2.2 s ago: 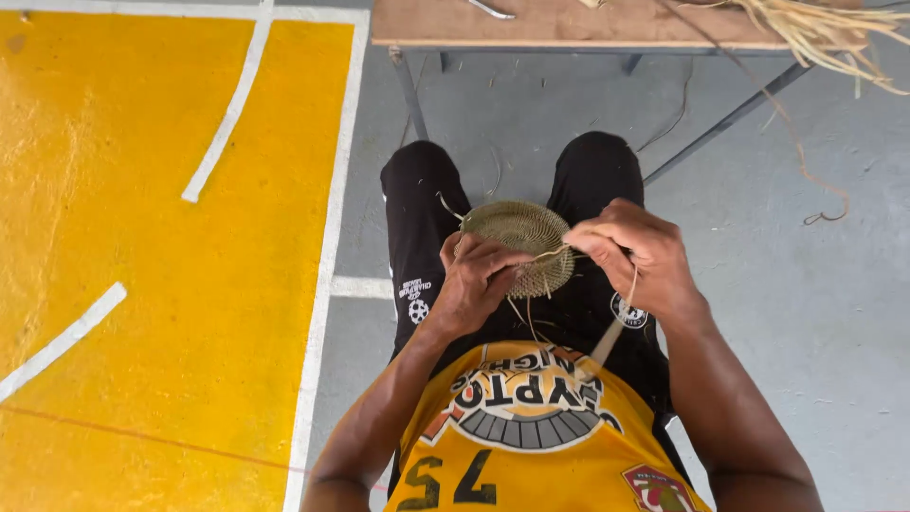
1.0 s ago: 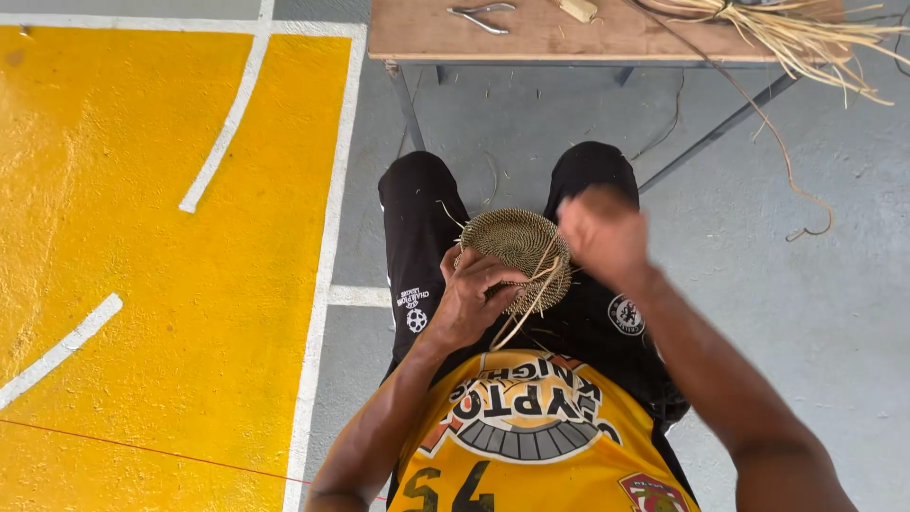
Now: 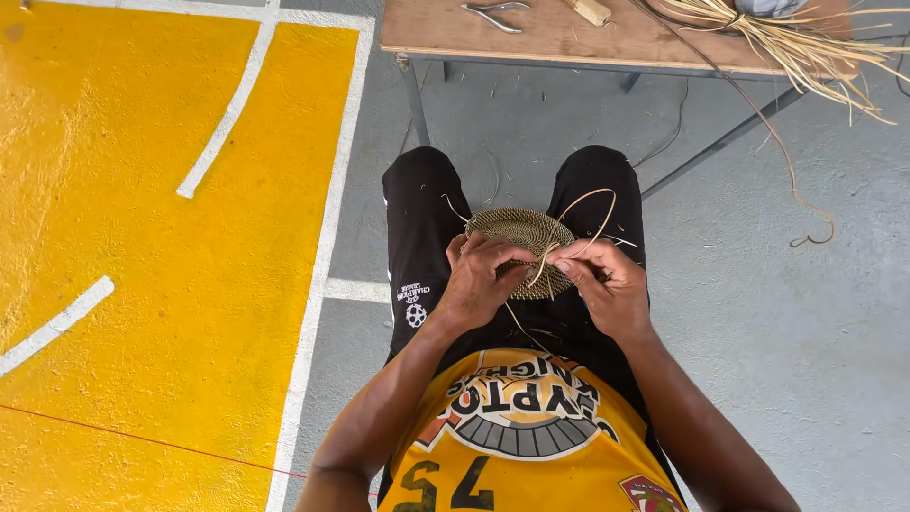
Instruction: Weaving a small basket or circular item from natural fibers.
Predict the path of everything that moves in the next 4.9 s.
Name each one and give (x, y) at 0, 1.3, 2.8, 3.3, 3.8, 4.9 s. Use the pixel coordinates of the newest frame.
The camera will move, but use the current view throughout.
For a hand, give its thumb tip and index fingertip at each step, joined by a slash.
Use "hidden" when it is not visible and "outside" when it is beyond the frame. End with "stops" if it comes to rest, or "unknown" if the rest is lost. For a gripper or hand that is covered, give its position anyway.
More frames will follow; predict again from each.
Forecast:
long thin weaving fiber strand: (609, 192) (610, 195) (574, 271) (574, 306) (581, 218) (524, 267)
right hand: (565, 264)/(564, 255) (564, 267)/(563, 259) (549, 249)/(551, 241) (539, 254)/(550, 255) (612, 172)/(629, 207) (569, 245)/(560, 237)

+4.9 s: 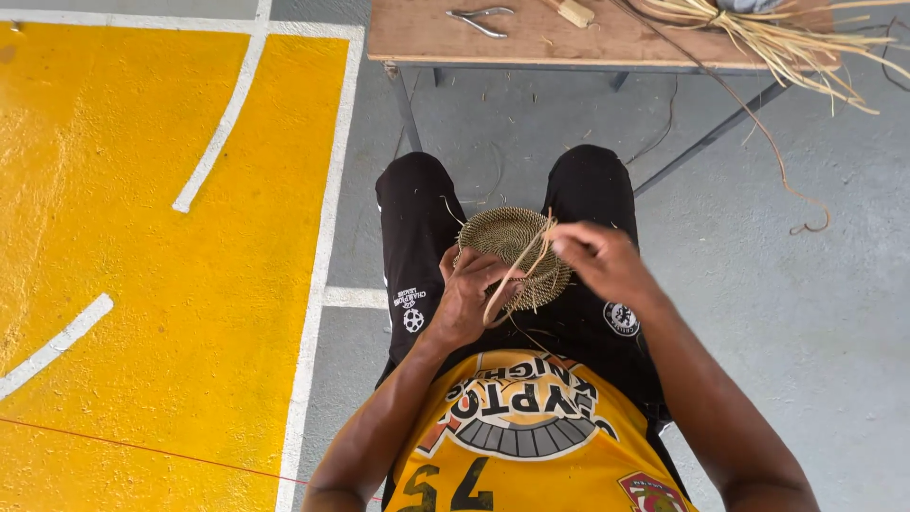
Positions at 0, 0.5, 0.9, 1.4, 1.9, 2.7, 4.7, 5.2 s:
small round woven basket: (515, 257) (513, 257) (477, 219) (467, 221) (463, 222) (464, 222) (492, 252) (494, 247)
long thin weaving fiber strand: (515, 270) (570, 199) (494, 137) (484, 146) (483, 156) (480, 164) hidden (608, 234)
blue-handled weaving awl: hidden (620, 236) (586, 231) (509, 278) (513, 299) (514, 300) hidden (798, 313)
left hand: (519, 290)/(521, 277) (517, 290)/(518, 276) (484, 246)/(481, 232) (483, 259)/(476, 244) (483, 259)/(477, 248) (485, 264)/(476, 251) (505, 283)/(504, 268) (499, 263)/(496, 249)
right hand: (557, 246)/(549, 239) (619, 157)/(609, 175) (572, 244)/(594, 203) (507, 279)/(493, 253) (508, 283)/(494, 258) (509, 285)/(494, 261) unknown

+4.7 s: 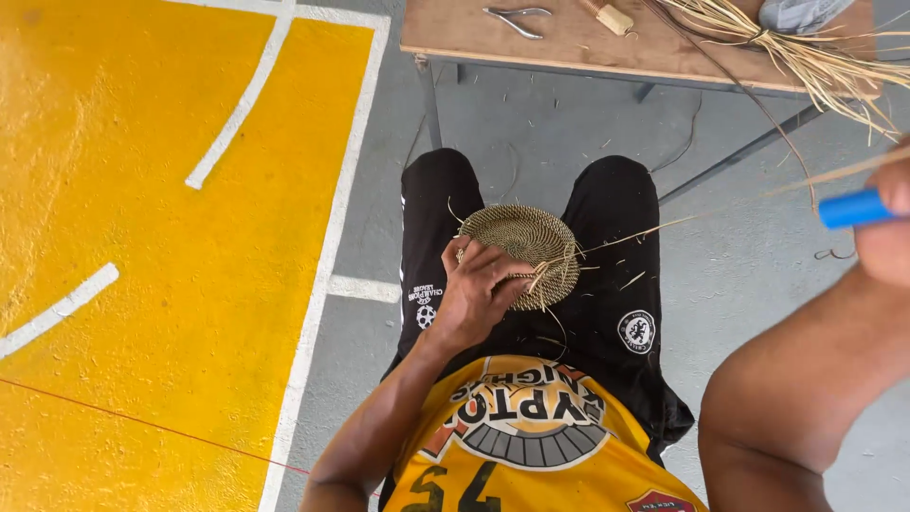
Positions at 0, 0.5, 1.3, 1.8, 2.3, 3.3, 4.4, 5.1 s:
small round woven basket: (519, 256) (522, 251) (523, 255) (522, 257) (522, 258) (517, 262) (496, 237) (482, 223)
long thin weaving fiber strand: hidden (635, 249) (569, 160) (629, 162) (615, 153) (548, 338) (615, 216) (591, 242)
blue-handled weaving awl: hidden (822, 346) (686, 300) (612, 275) (606, 272) hidden (584, 307) (535, 313)
left hand: (529, 288)/(529, 273) (526, 267)/(524, 254) (526, 269)/(519, 256) (528, 271)/(525, 257) (532, 276)/(528, 260) (528, 294)/(531, 278) (514, 279)/(509, 264) (498, 270)/(495, 257)

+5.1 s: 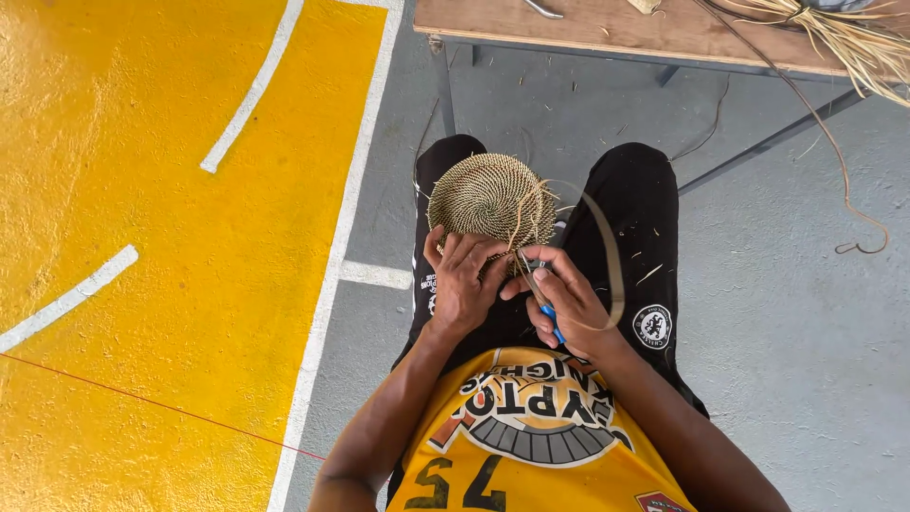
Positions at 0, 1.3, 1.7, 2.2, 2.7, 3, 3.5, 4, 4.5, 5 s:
small round woven basket: (491, 210) (487, 210) (495, 226) (504, 235) (512, 255) (522, 247) stops
long thin weaving fiber strand: (604, 230) (623, 238) (626, 375) (598, 333) (615, 181) (584, 141) (584, 143) (589, 147) (589, 146) (580, 154)
blue-handled weaving awl: (545, 303) (550, 300) (577, 252) (572, 252) (735, 104) (669, 263) (601, 251) (602, 255) (603, 249) (586, 272)
left hand: (506, 260)/(504, 246) (508, 263)/(503, 253) (511, 281)/(509, 268) (517, 289)/(521, 274) (522, 303)/(526, 289) (518, 264)/(520, 250) (523, 261)/(523, 248) stops
right hand: (541, 271)/(522, 255) (540, 269)/(517, 268) (553, 239)/(554, 233) (545, 247)/(537, 224) (767, 6)/(756, 26) (665, 214)/(683, 197) (556, 240)/(561, 231) (564, 240)/(567, 234) (565, 234)/(567, 230) (546, 260)/(550, 252)

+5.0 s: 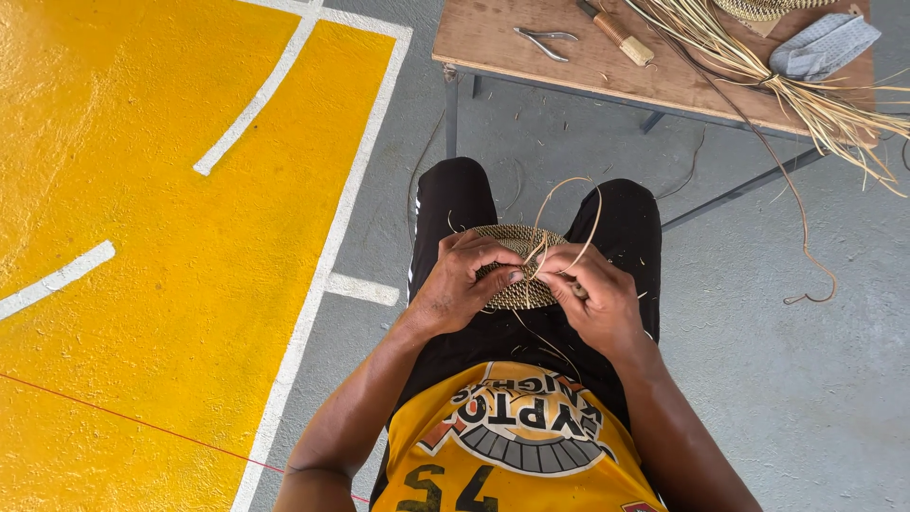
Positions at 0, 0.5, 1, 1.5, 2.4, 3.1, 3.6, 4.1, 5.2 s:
small round woven basket: (518, 266) (517, 267) (516, 269) (515, 274) (515, 278) (515, 278) (518, 287) stops
long thin weaving fiber strand: (580, 179) (574, 177) (571, 183) (579, 317) (571, 304) (622, 406) (683, 391) (635, 419) (611, 402)
blue-handled weaving awl: (579, 289) (569, 291) (573, 297) (556, 272) hidden (553, 307) (574, 303) (553, 320) (552, 322)
left hand: (523, 277)/(524, 266) (526, 280)/(524, 271) (523, 291)/(523, 279) (521, 314)/(524, 301) (516, 315)/(518, 309) (512, 320)/(523, 308) (514, 329)/(522, 318) stops
right hand: (541, 275)/(546, 267) (542, 279)/(544, 268) (541, 286)/(547, 276) (533, 277)/(535, 259) (584, 199)/(604, 236) (538, 309)/(537, 302) (547, 307)/(539, 301) (534, 323)/(531, 314) (531, 324)/(530, 315)

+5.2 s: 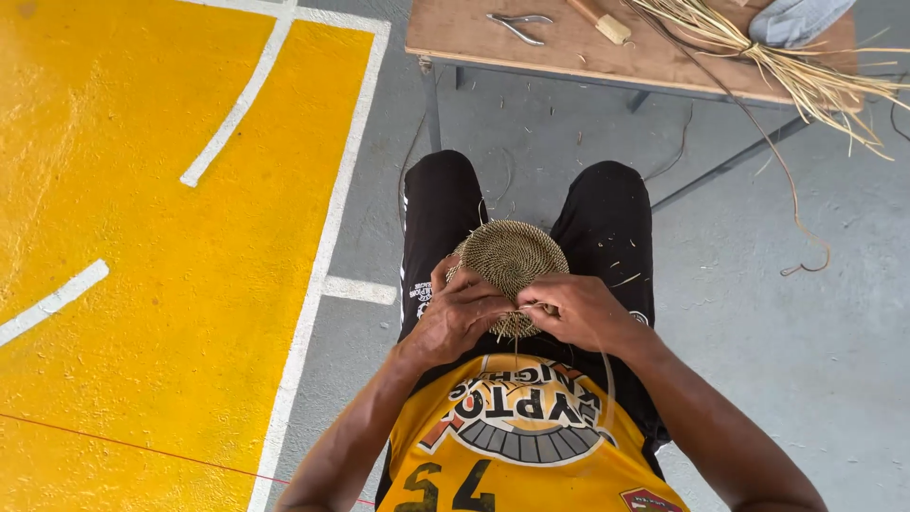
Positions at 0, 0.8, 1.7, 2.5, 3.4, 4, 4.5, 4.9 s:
small round woven basket: (512, 274) (514, 271) (518, 268) (520, 274) (517, 271) (438, 209) (450, 222) (459, 222)
long thin weaving fiber strand: (610, 384) (587, 388) (539, 344) (532, 312) (506, 301) (508, 268) (600, 214) (582, 248)
blue-handled weaving awl: (546, 309) hidden hidden hidden hidden hidden hidden (606, 18)
left hand: (502, 321)/(513, 309) (501, 319)/(513, 307) (509, 310)/(517, 298) (512, 313)/(524, 307) (527, 318)/(520, 307) (447, 245)/(439, 239) (470, 272)/(466, 254) (466, 257)/(460, 244)
right hand: (525, 313)/(524, 304) (519, 291)/(537, 296) (521, 277)/(536, 282) (545, 255)/(546, 259) (534, 267)/(564, 282) (592, 32)/(594, 39) outside (507, 27)/(506, 19)

